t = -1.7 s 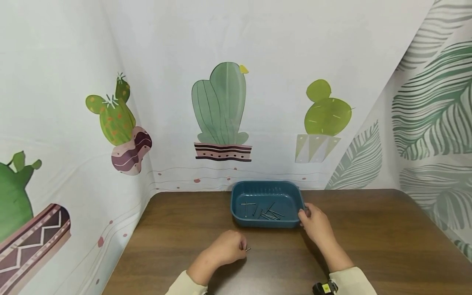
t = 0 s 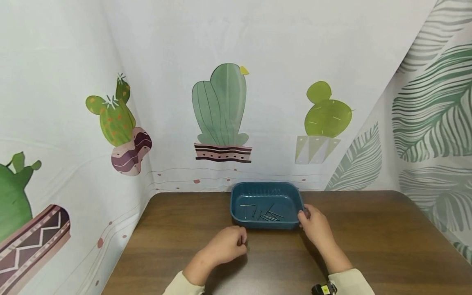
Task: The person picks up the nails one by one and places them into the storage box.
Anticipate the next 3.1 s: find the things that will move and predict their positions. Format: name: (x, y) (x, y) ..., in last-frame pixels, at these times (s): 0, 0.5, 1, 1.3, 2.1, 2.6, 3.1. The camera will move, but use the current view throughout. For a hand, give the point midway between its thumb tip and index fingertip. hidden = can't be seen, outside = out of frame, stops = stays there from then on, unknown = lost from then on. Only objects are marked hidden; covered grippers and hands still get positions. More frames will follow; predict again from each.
small metal nail: (244, 243) (244, 225) (241, 207) (239, 199) (239, 191) (243, 197) (248, 203)
left hand: (244, 248) (246, 231) (245, 211) (243, 203) (243, 192) (244, 183) unknown

